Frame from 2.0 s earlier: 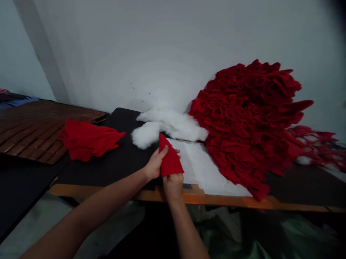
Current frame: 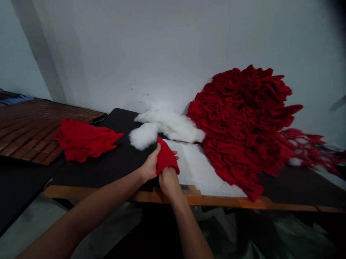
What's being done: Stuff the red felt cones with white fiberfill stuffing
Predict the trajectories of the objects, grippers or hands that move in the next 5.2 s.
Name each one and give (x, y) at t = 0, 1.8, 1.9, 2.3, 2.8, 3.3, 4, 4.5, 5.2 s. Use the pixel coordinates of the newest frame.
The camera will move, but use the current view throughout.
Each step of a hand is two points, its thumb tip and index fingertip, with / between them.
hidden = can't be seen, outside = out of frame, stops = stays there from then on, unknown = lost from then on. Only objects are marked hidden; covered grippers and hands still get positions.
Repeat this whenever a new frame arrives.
red felt cone: (166, 158) (148, 144) (147, 143) (152, 140) (158, 144) (160, 147) (160, 145) (162, 148) (174, 151)
white fiberfill tuft: hidden (155, 161) (172, 162) (156, 152) (151, 156) (151, 157) (153, 161) (161, 158) (173, 154)
left hand: (160, 143)/(174, 150) (145, 134)/(148, 139) (144, 134)/(148, 138) (147, 132)/(157, 137) (154, 136)/(164, 138) (154, 137)/(164, 141) (155, 137)/(165, 144) (159, 140)/(167, 146) (164, 143)/(164, 143)
right hand: (164, 165)/(158, 159) (162, 162)/(159, 158) (177, 164)/(177, 159) (160, 161)/(157, 148) (155, 155)/(151, 141) (155, 160)/(151, 147) (158, 163)/(151, 153) (161, 163)/(153, 155) (175, 160)/(179, 153)

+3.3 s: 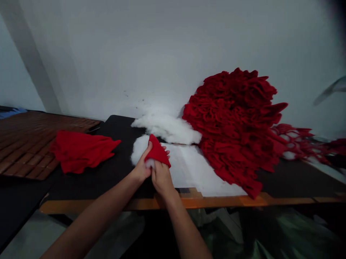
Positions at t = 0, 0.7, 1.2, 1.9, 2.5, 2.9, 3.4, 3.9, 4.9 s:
red felt cone: (158, 152) (158, 150) (161, 153) (172, 155) (174, 159) (173, 155) (168, 158) (161, 156) (166, 160)
white fiberfill tuft: (150, 163) (152, 167) (160, 163) (171, 158) (170, 165) (171, 162) (168, 170) (162, 167) hidden
left hand: (151, 143)/(162, 146) (153, 143)/(163, 149) (157, 145)/(165, 151) (162, 148)/(162, 148) (170, 167)/(172, 158) (169, 164)/(168, 154) (159, 161)/(163, 156) (159, 148)/(162, 151) (162, 148)/(169, 152)
right hand: (154, 166)/(149, 153) (157, 168)/(150, 159) (160, 169)/(152, 161) (174, 164)/(177, 157) (177, 169)/(176, 159) (178, 166)/(178, 156) (176, 169)/(175, 162) (172, 168)/(175, 160) (161, 172)/(159, 155)

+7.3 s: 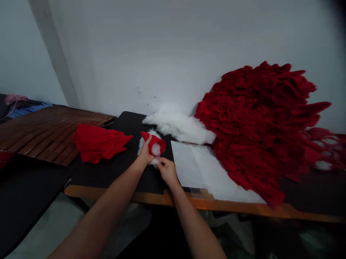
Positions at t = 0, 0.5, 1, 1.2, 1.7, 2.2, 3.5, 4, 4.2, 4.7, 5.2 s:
red felt cone: (154, 144) (161, 144) (167, 146) (166, 145) (178, 150) (180, 145) (184, 152) (183, 153) (185, 152) (185, 152) (182, 154)
white fiberfill tuft: (156, 162) (167, 152) (165, 158) (169, 159) (179, 161) (179, 157) (184, 155) (181, 158) (184, 161) (183, 165) (179, 167)
left hand: (151, 135)/(154, 138) (161, 139)/(165, 141) (165, 141)/(170, 144) (165, 142)/(169, 144) (172, 145)/(174, 144) (174, 152)/(171, 146) (178, 160)/(176, 152) (178, 155)/(176, 148) (178, 159)/(176, 155) (180, 161)/(179, 156) (174, 159)/(176, 159)
right hand: (157, 162)/(155, 164) (172, 154)/(168, 146) (170, 159)/(164, 151) (172, 156)/(167, 150) (186, 157)/(186, 151) (184, 158)/(189, 151) (187, 160)/(190, 155) (186, 164)/(188, 158) (191, 160)/(192, 158) (190, 164)/(193, 159) (187, 161)/(190, 158)

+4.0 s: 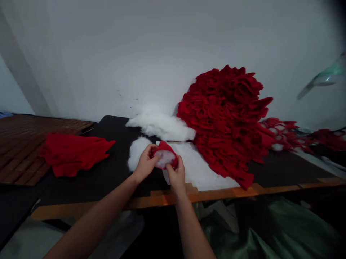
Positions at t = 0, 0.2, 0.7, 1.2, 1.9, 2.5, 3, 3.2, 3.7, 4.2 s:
red felt cone: (166, 153) (167, 152) (168, 152) (165, 153) (171, 157) (172, 156) (172, 153) (171, 153) (163, 155) (155, 153)
white fiberfill tuft: (164, 158) (167, 160) (166, 164) (163, 167) (168, 163) (172, 159) (168, 161) (166, 164) (161, 168) (155, 168)
left hand: (161, 155)/(159, 149) (161, 159)/(160, 155) (164, 160)/(162, 156) (158, 159)/(159, 160) (164, 157)/(162, 156) (164, 161)/(162, 155) (164, 164)/(165, 155) (163, 161)/(161, 155) (157, 148)/(161, 148) (152, 145)/(158, 145)
right hand: (169, 162)/(171, 157) (173, 158)/(175, 156) (174, 162)/(176, 157) (170, 160)/(173, 156) (175, 159)/(177, 157) (175, 163)/(179, 154) (176, 159)/(178, 153) (175, 165)/(177, 157) (172, 165)/(175, 159) (154, 174)/(156, 162)

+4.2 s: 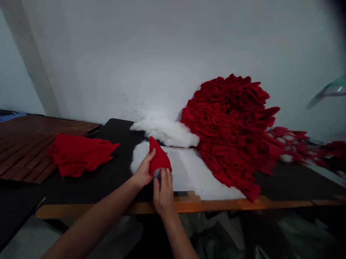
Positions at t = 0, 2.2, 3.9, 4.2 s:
red felt cone: (159, 158) (165, 160) (204, 193) (191, 193)
white fiberfill tuft: (158, 173) (168, 171) (198, 207) (194, 200)
right hand: (157, 179)/(159, 167) (166, 178)/(168, 170) (214, 212)/(214, 197) (213, 214)/(216, 201)

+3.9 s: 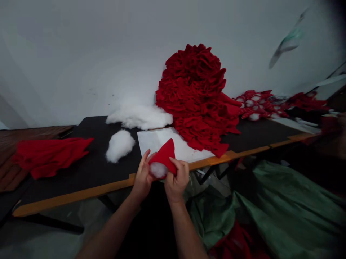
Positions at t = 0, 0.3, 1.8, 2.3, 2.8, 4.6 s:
red felt cone: (163, 158) (155, 162) hidden hidden hidden hidden
red felt cone: hidden hidden hidden hidden (58, 152) (119, 147)
white fiberfill clump: (120, 145) (120, 145) (120, 145) (125, 147) (151, 139) (136, 132)

